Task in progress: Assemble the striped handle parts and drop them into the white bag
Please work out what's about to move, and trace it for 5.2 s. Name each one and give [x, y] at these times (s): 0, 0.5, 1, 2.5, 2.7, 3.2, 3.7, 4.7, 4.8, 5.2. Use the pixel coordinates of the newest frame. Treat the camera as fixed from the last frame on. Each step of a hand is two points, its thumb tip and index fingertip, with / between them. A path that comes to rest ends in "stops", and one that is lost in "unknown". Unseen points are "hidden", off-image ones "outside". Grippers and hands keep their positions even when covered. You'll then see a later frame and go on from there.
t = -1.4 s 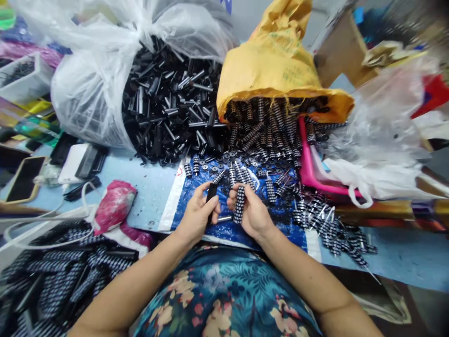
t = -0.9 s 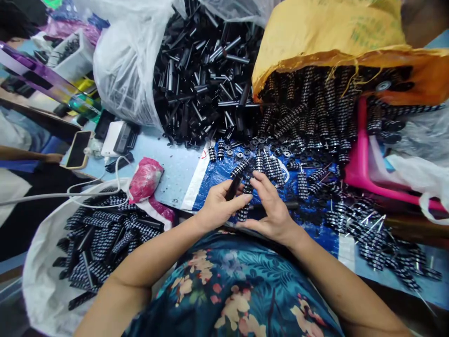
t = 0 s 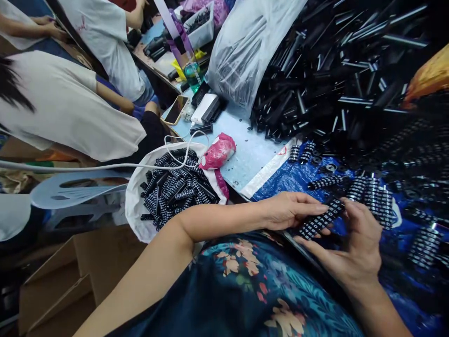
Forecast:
small hammer with black grip: [365, 224] [356, 217] [298, 223] [348, 244] stops
black plastic tube 1: [295, 191] [283, 188] [284, 186] hidden hidden hidden hidden hidden hidden hidden
striped handle part 2: hidden hidden hidden [333, 182] [334, 199] [353, 211] [350, 206] [381, 232] [367, 230] [347, 222]
black plastic tube 2: hidden hidden hidden hidden hidden hidden hidden [306, 118] [289, 144] [323, 198]
small black end cap 1: hidden hidden hidden hidden [375, 204] [384, 210] hidden hidden hidden hidden
left hand: [328, 211]/[321, 210] [284, 199]/[279, 190] [285, 196]/[280, 186] [342, 183]/[339, 166] [360, 197]/[348, 188] [369, 218]/[350, 207] [373, 206]/[349, 196] [301, 119]/[299, 123] [304, 127]/[298, 141] [341, 190]/[333, 200]
right hand: [298, 235]/[349, 203] [358, 233]/[345, 223] [301, 229]/[295, 222] [408, 186]/[404, 180] [410, 204]/[388, 196] [405, 214]/[381, 202] [312, 226]/[392, 200] [353, 250]/[404, 216] [335, 244]/[398, 216] [314, 237]/[392, 217]

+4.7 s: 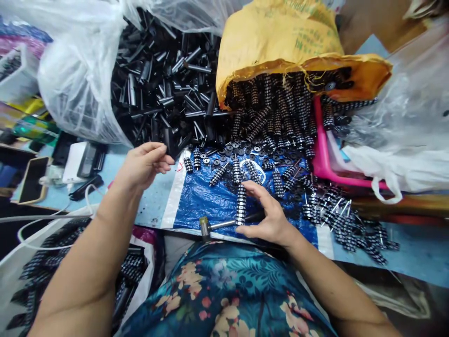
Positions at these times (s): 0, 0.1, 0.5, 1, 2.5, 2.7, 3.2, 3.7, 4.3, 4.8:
small hammer with black grip: [234, 223] [234, 223] [234, 223] [234, 223] [244, 217] [242, 218] [246, 218] stops
striped handle part 2: [241, 205] [234, 209] [214, 217] [219, 212] hidden hidden hidden hidden hidden hidden
black plastic tube 2: [169, 143] [165, 170] [208, 201] hidden hidden hidden hidden hidden hidden hidden
striped handle part 3: hidden hidden hidden hidden hidden [249, 180] [250, 182] [199, 204] [221, 208] [221, 207]
small black end cap 2: hidden hidden hidden hidden hidden hidden hidden [235, 179] [232, 194] [234, 194]
left hand: [165, 145]/[167, 148] [166, 152]/[172, 164] [209, 190]/[217, 196] [221, 204]/[221, 200] [135, 252]/[142, 234] [233, 195]/[226, 179] [260, 197]/[259, 161] [201, 196]/[205, 188] [222, 209]/[221, 203] [223, 208]/[220, 203]
right hand: [236, 229]/[245, 186] [228, 231]/[238, 192] [211, 239]/[221, 203] [212, 232]/[227, 200] [243, 220]/[243, 216] [242, 220]/[242, 213] [283, 167]/[277, 161] [236, 179]/[236, 174] [234, 191]/[229, 189] [238, 191]/[232, 190]

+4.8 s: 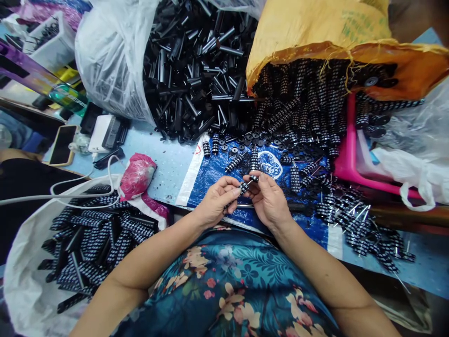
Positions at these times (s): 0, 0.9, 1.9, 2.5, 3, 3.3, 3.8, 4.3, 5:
small hammer with black grip: [251, 206] [251, 206] [251, 206] [251, 206] [251, 206] [251, 206] [251, 206] [251, 206] [242, 191]
striped handle part 3: [240, 189] [235, 194] [261, 189] [240, 203] [230, 205] [229, 205] [228, 200] [232, 201] hidden
black plastic tube 3: hidden hidden [204, 136] [233, 184] hidden hidden hidden hidden [207, 183]
left hand: [243, 190]/[238, 186] [242, 181]/[237, 178] [205, 143]/[199, 138] [234, 175]/[238, 186] [234, 197]/[236, 191] [236, 193]/[234, 195] [233, 186]/[230, 190] [237, 191]/[234, 192] [213, 194]/[203, 189]
right hand: [260, 175]/[252, 176] [222, 211]/[237, 173] [252, 208]/[265, 171] [232, 220]/[250, 190] [226, 221]/[241, 190] [220, 218]/[234, 191] [225, 224]/[238, 187] [228, 225]/[240, 185] [238, 196]/[237, 194]

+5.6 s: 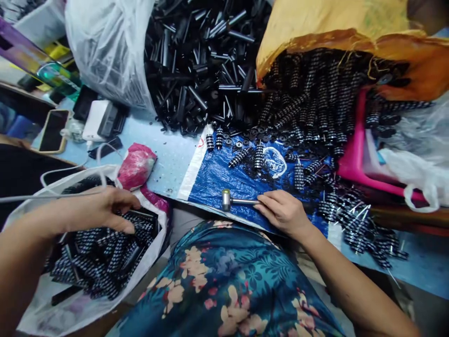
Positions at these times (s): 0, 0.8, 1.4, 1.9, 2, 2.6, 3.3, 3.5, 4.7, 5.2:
striped handle part 4: hidden hidden [221, 170] [221, 174] [221, 174] [235, 194] [244, 196] [241, 195] [243, 190] [246, 193]
black plastic tube 4: hidden hidden hidden hidden hidden hidden hidden hidden [138, 78] [222, 186]
right hand: [258, 204]/[256, 199] [289, 149]/[282, 149] [265, 138]/[260, 134] [262, 137]/[255, 138] [263, 138]/[257, 138] [259, 181]/[251, 173] [256, 192]/[252, 183] [251, 195]/[249, 175] [240, 213]/[242, 172] [236, 211]/[250, 178]

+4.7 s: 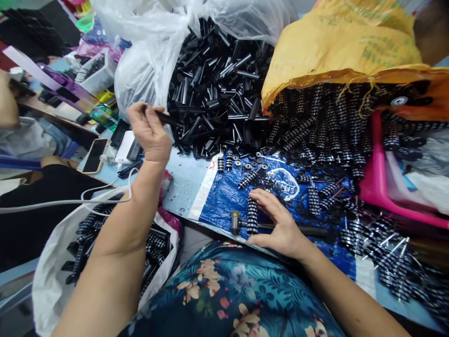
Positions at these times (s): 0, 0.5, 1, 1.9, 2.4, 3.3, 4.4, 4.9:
small hammer with black grip: [272, 227] [272, 227] [272, 227] [249, 203] [250, 221] [268, 221] stops
black plastic tube 4: [164, 117] [232, 208] [227, 203] [220, 196] [212, 205] hidden hidden hidden
striped handle part 5: hidden hidden hidden hidden hidden hidden [270, 208] [259, 197]
left hand: [149, 109]/[151, 106] [242, 192]/[245, 197] [262, 205]/[257, 199] [230, 206]/[221, 201] [205, 218]/[200, 210] [202, 144]/[200, 146] [243, 204]/[240, 200] [265, 211]/[255, 207]
right hand: [249, 240]/[251, 197] [246, 237]/[259, 205] [244, 228]/[263, 199] [252, 207]/[248, 203] [253, 227]/[246, 218] [302, 143]/[296, 144] [277, 185]/[260, 190] [248, 227]/[271, 182]

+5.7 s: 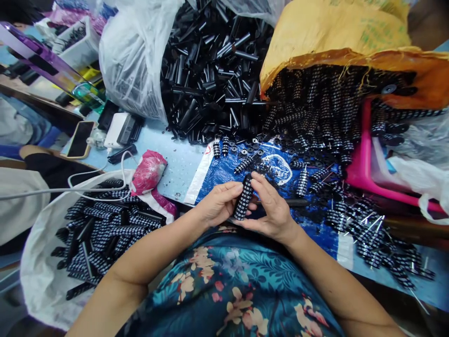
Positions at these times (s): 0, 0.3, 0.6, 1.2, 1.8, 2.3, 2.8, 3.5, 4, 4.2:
small hammer with black grip: [262, 203] [257, 203] [244, 185] [242, 203] [246, 201] [255, 199] stops
black plastic tube 5: [221, 177] [216, 176] [214, 178] [190, 195] hidden hidden hidden hidden hidden hidden
striped handle part 6: hidden hidden hidden hidden hidden hidden [264, 170] [256, 177] [248, 192] [246, 196]
black plastic tube 6: hidden hidden hidden hidden hidden [182, 147] [219, 170] [243, 181] hidden hidden
left hand: [247, 188]/[249, 190] [226, 182]/[222, 177] [219, 188]/[214, 182] [186, 206]/[182, 200] [197, 121]/[196, 122] [187, 126]/[182, 134] [227, 163]/[224, 165] [261, 190]/[253, 189] [249, 178]/[251, 184] [253, 187]/[252, 183]
right hand: [236, 218]/[255, 181] [254, 204]/[251, 195] [250, 188]/[247, 185] [243, 206]/[238, 201] [255, 193]/[252, 193] [292, 115]/[289, 117] [273, 161]/[272, 162] [257, 186]/[258, 162] [242, 211]/[261, 180] [239, 206]/[255, 181]

